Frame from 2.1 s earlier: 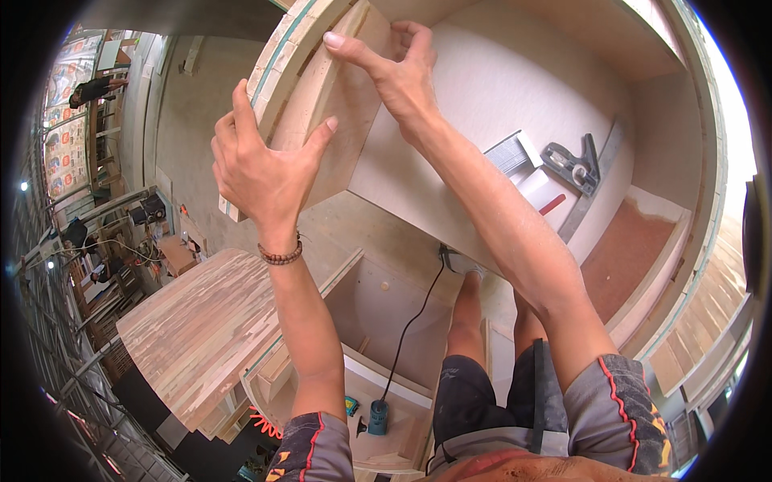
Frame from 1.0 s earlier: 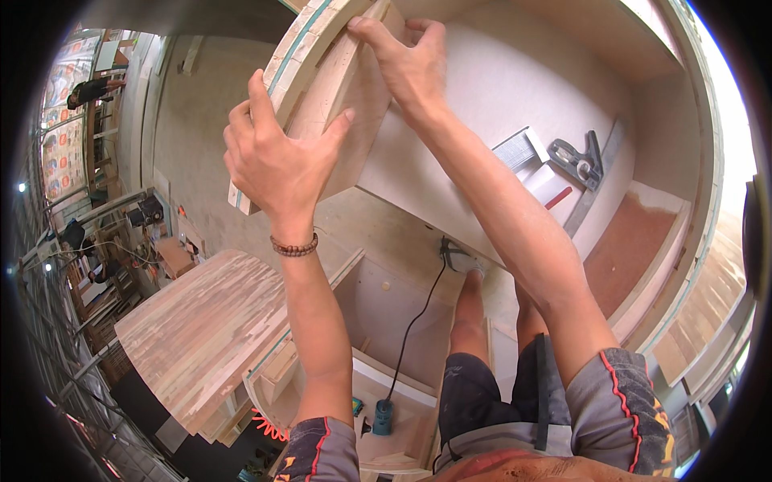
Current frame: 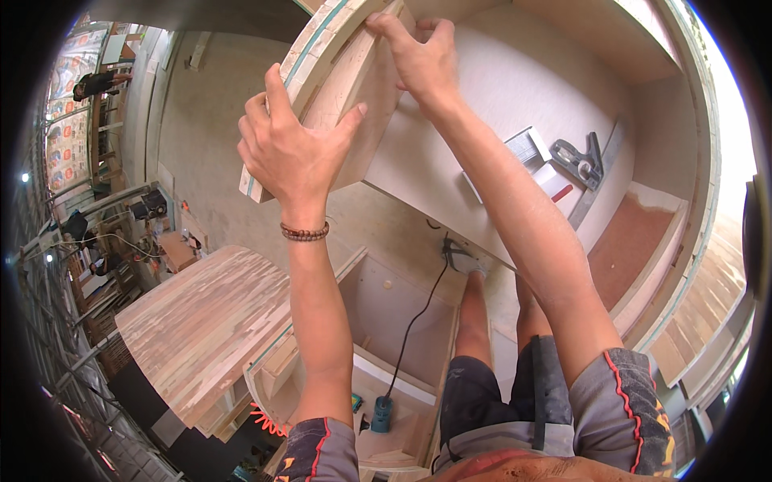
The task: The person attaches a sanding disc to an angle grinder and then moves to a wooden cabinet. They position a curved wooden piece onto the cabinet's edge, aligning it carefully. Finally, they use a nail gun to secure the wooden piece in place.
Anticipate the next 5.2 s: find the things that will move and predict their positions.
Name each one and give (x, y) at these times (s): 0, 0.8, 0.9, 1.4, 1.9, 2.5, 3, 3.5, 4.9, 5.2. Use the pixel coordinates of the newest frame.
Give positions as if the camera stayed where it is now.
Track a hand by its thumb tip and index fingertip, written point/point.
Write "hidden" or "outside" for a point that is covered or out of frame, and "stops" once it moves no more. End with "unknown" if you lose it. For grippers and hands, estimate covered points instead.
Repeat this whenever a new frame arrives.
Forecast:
curved wooden block: (358, 84) (359, 82) (360, 81) (360, 81) (359, 83) (360, 84) (361, 82) (357, 89) (369, 103) (355, 109)
left hand: (357, 111)/(280, 69) (356, 112)/(280, 70) (352, 113)/(280, 68) (352, 113)/(281, 70) (352, 113)/(281, 70) (353, 112)/(281, 69) (350, 112)/(280, 69) (351, 113)/(282, 70) (353, 186)/(304, 195) (344, 168)/(309, 171)
right hand: (372, 25)/(423, 33) (369, 28)/(422, 34) (368, 29)/(422, 34) (371, 26)/(424, 33) (370, 27)/(424, 32) (370, 28)/(426, 28) (368, 26)/(424, 32) (353, 61)/(418, 41) (379, 83)/(425, 25) (380, 83)/(428, 24)

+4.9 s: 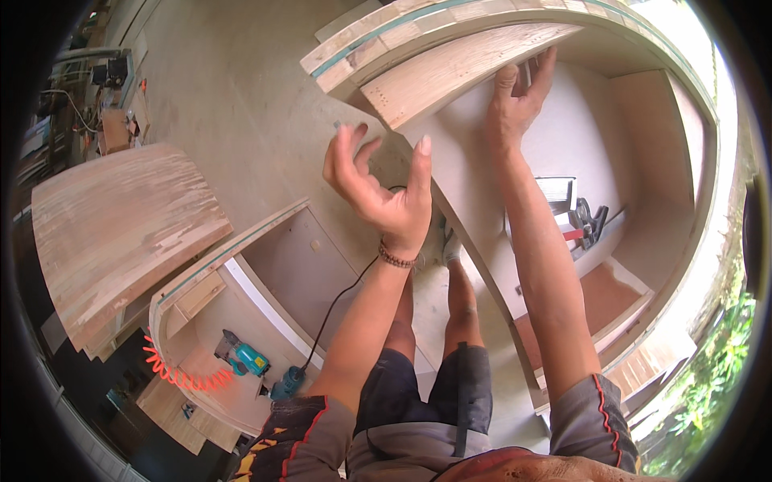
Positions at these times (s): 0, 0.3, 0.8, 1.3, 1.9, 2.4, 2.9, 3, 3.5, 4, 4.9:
curved wooden block: (461, 70) (463, 69) (462, 70) (459, 71) (449, 73) (439, 75) (446, 69) (445, 68) (445, 66) stops
left hand: (428, 140)/(368, 118) (423, 116)/(375, 94) (419, 117)/(377, 93) (418, 117)/(376, 93) (417, 118)/(372, 94) (417, 122)/(310, 75) (392, 122)/(318, 73) (387, 122)/(316, 74) (385, 124)/(305, 72) (376, 119)/(298, 74) (372, 122)/(301, 76)
right hand: (499, 65)/(553, 50) (501, 65)/(556, 51) (488, 75)/(553, 47) (487, 70)/(552, 49) (487, 76)/(553, 43) (478, 75)/(550, 46) (464, 76)/(548, 50) (463, 76)/(547, 51) (460, 77)/(545, 49) (460, 79)/(547, 49) (453, 78)/(547, 49)

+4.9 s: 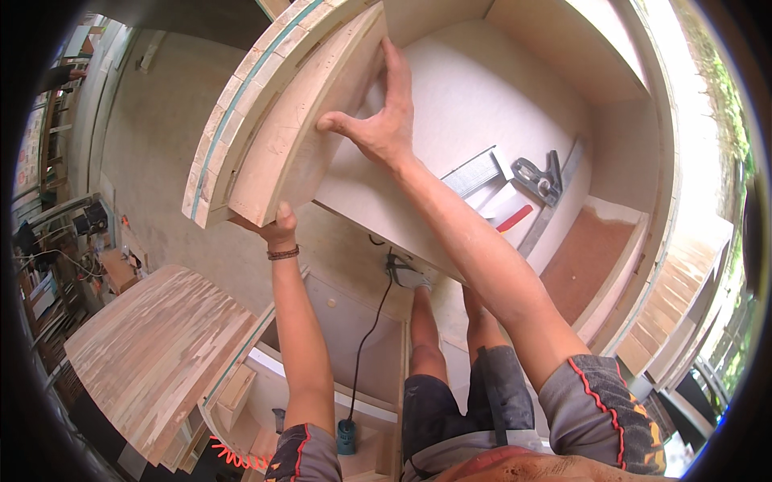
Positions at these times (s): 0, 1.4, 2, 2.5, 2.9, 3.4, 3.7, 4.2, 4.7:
curved wooden block: (306, 118) (321, 113) (330, 114) (327, 116) (332, 115) (329, 112) (328, 111) (319, 117) (308, 120)
left hand: (285, 201)/(216, 192) (321, 173)/(225, 164) (339, 188)/(309, 187) (323, 184)/(305, 181) (324, 182)/(305, 180) (322, 183)/(306, 181) (323, 182)/(306, 183) (318, 187)/(248, 215) (304, 177)/(201, 175)

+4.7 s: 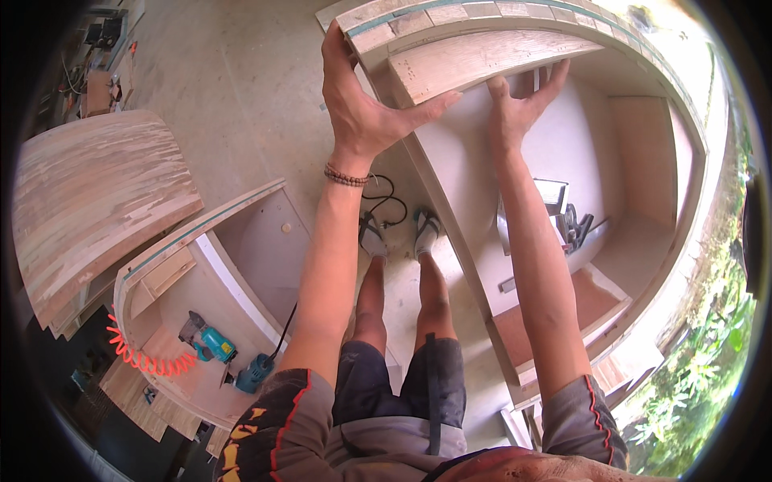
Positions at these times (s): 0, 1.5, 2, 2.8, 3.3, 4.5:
curved wooden block: (485, 60) (475, 60) (478, 58) (481, 63) (484, 68) (490, 81)
left hand: (452, 98)/(357, 12) (455, 92)/(367, 20) (451, 90)/(371, 23) (447, 94)/(376, 23) (446, 101)/(378, 28) (454, 113)/(389, 29)
right hand: (475, 79)/(566, 62) (424, 99)/(509, 75) (393, 112)/(470, 73) (402, 113)/(480, 77) (406, 114)/(484, 82) (412, 119)/(476, 91)

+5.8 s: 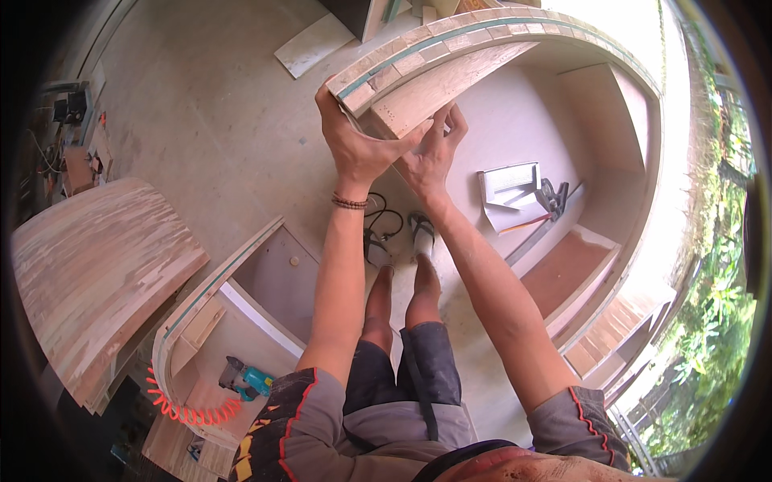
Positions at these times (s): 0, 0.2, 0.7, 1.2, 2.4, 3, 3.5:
curved wooden block: (444, 88) (444, 86) (445, 87) (440, 86) (433, 79) (428, 71) (422, 73)
left hand: (423, 124)/(354, 77) (423, 122)/(351, 77) (424, 121)/(348, 70) (372, 147)/(340, 99) (388, 165)/(373, 137) (381, 246)/(371, 226) (384, 213)/(364, 189)
right hand: (387, 137)/(445, 95) (386, 138)/(445, 96) (389, 136)/(446, 94) (385, 139)/(449, 92) (374, 142)/(436, 92) (362, 144)/(416, 93) (354, 150)/(416, 93)

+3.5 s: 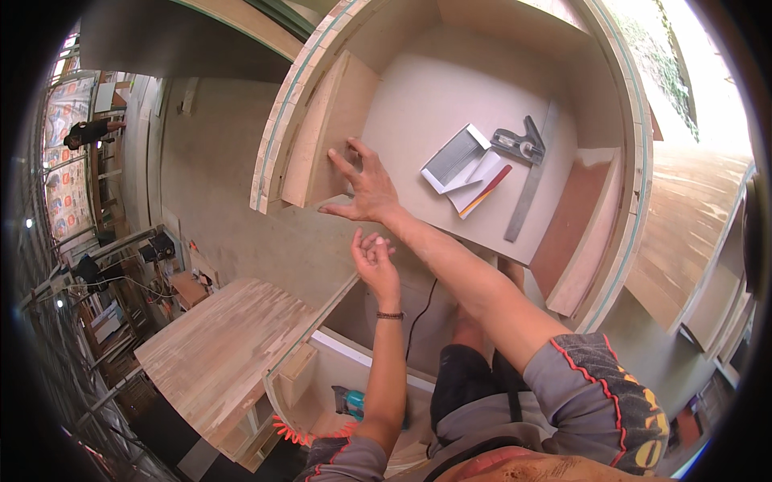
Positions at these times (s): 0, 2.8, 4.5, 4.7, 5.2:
teal pneumatic nail gun: (350, 402) (350, 402) (350, 401) (331, 414) (217, 434)
orange coiled air hose: (302, 437) (302, 437) (302, 437) (286, 449) (212, 463)
left hand: (379, 241)/(359, 229) (403, 365)/(396, 359) (368, 405)/(358, 399) (345, 418)/(339, 414) (239, 440)/(228, 434)

